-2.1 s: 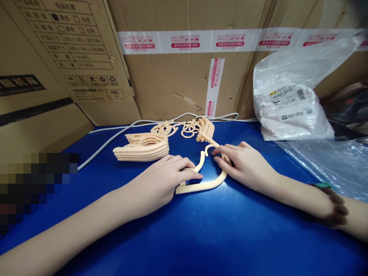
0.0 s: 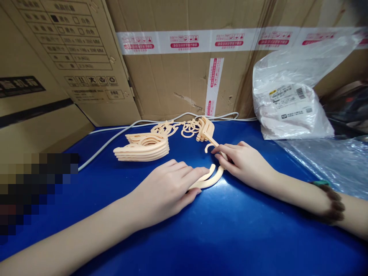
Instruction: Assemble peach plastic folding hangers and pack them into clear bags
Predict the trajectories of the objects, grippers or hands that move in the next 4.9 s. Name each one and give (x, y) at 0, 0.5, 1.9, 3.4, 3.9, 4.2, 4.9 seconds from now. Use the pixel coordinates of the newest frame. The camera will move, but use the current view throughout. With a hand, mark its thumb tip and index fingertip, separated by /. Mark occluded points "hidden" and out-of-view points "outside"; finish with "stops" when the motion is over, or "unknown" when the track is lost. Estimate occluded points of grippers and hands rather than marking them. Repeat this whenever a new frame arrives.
peach plastic folding hanger: (217, 172) (218, 172) (199, 182) (184, 179) stops
left hand: (199, 187)/(207, 175) (199, 186)/(209, 177) (196, 176)/(195, 160) (183, 137)/(186, 135) (162, 130)/(156, 128) (160, 128)/(157, 128) (162, 127)/(159, 126)
right hand: (218, 155)/(213, 156) (217, 156)/(213, 156) (211, 204)/(208, 191) (213, 185)/(212, 185) (213, 185)/(210, 184) stops

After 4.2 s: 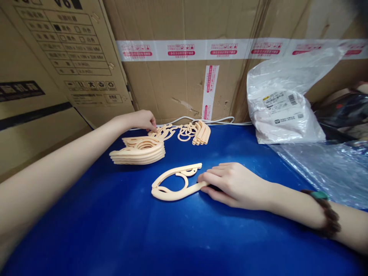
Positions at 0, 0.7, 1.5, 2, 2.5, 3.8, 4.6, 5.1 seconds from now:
small curved peach hanger clip: (160, 130) (159, 130) (168, 96) (197, 162) (196, 167) (196, 174) (200, 165) (202, 168)
left hand: (156, 132)/(153, 132) (157, 131)/(155, 130) (162, 83)/(157, 86) (183, 158)/(182, 163) (185, 167)/(185, 168) (165, 174)/(175, 182) (191, 191)/(193, 184) (191, 194)/(191, 193)
right hand: (203, 189)/(202, 188) (203, 189)/(200, 187) (203, 190)/(201, 188) (202, 189)/(201, 187) (206, 185)/(199, 179) (198, 182)/(200, 182) (203, 170)/(206, 175) (202, 171)/(208, 178)

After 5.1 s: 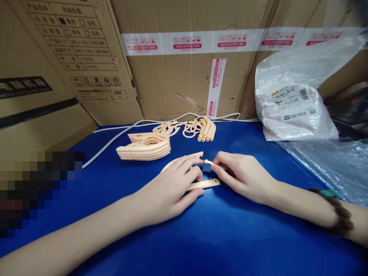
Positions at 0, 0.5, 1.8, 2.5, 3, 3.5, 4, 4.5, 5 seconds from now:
peach plastic folding hanger: (190, 175) (188, 172) (189, 166) stops
small curved peach hanger clip: (212, 163) (215, 157) (219, 164) hidden hidden hidden (220, 164) (221, 165) (221, 168)
left hand: (202, 190)/(201, 189) (200, 181)/(195, 185) (197, 175)/(204, 178) (198, 178)/(205, 177) (196, 179)/(204, 180) (197, 173)/(204, 174) (198, 175)/(204, 174) (198, 176)/(204, 175) (198, 178)/(206, 175)
right hand: (213, 167)/(218, 173) (217, 158)/(222, 170) (215, 169)/(206, 169) (216, 173)/(208, 168) (215, 174)/(210, 171) (212, 167)/(214, 177) (209, 169)/(217, 180) (208, 172)/(222, 180) (212, 175)/(212, 178)

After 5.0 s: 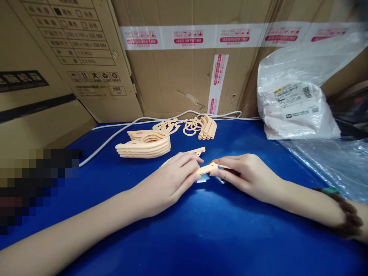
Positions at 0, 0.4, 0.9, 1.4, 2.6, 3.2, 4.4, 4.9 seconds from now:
peach plastic folding hanger: (191, 166) (192, 166) (192, 168) (192, 168) (195, 170) (197, 182) (194, 178) (188, 188)
small curved peach hanger clip: (223, 166) (223, 169) (224, 173) (225, 175) (229, 178) (236, 202) (223, 179) (214, 202)
left hand: (199, 176)/(207, 173) (198, 175)/(209, 172) (199, 178)/(203, 181) (199, 179)/(201, 183) (201, 183)/(203, 188) (196, 174)/(210, 160) (190, 171)/(203, 154) (190, 172)/(197, 157)
right hand: (214, 173)/(213, 176) (215, 173)/(207, 166) (214, 175)/(208, 167) (212, 178)/(209, 172) (216, 183)/(215, 182) (224, 232)/(212, 196) (211, 180)/(219, 174) (221, 263)/(207, 207)

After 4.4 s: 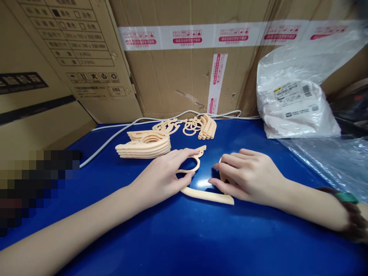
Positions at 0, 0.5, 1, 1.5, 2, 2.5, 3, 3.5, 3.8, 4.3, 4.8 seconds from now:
peach plastic folding hanger: (194, 178) (188, 188) (188, 188) (193, 183) (193, 175) (195, 173) (196, 173) (196, 175) (197, 175) (210, 178) (206, 178)
small curved peach hanger clip: (223, 179) (215, 202) (202, 200) (203, 197) (203, 184) (204, 180) (202, 177) (204, 179) (206, 175) (195, 173) (193, 183)
left hand: (190, 171)/(203, 154) (190, 172)/(197, 157) (193, 171)/(197, 159) (193, 166)/(199, 158) (190, 164)/(198, 158) (191, 164)/(199, 160) (184, 167)/(199, 164) (185, 166)/(199, 166) (187, 167)/(200, 164) (192, 182)/(205, 159) (204, 200)/(204, 156)
right hand: (211, 180)/(219, 174) (222, 263)/(207, 207) (213, 265)/(202, 216) (221, 211)/(200, 203) (220, 193)/(201, 189) (221, 185)/(202, 182) (222, 178)/(204, 178) (222, 173)/(205, 174) (220, 166)/(211, 165) (210, 175)/(206, 166) (209, 183)/(202, 167)

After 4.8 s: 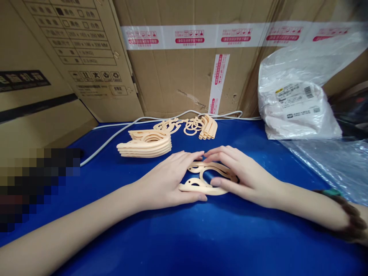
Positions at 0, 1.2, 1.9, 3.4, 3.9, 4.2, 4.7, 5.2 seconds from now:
peach plastic folding hanger: (208, 178) (207, 164) (207, 166) (142, 133) (145, 134) stops
small curved peach hanger clip: (194, 182) (193, 172) (192, 175) hidden hidden hidden hidden hidden
left hand: (205, 199)/(206, 156) (202, 195)/(207, 145) (201, 188)/(205, 146) (139, 141)/(144, 123) (145, 142)/(147, 126) (145, 143)/(148, 126) (145, 142)/(147, 121) (143, 142)/(149, 118)
right hand: (211, 183)/(204, 166) (218, 159)/(221, 169) (218, 158)/(221, 170) (211, 185)/(201, 170) stops

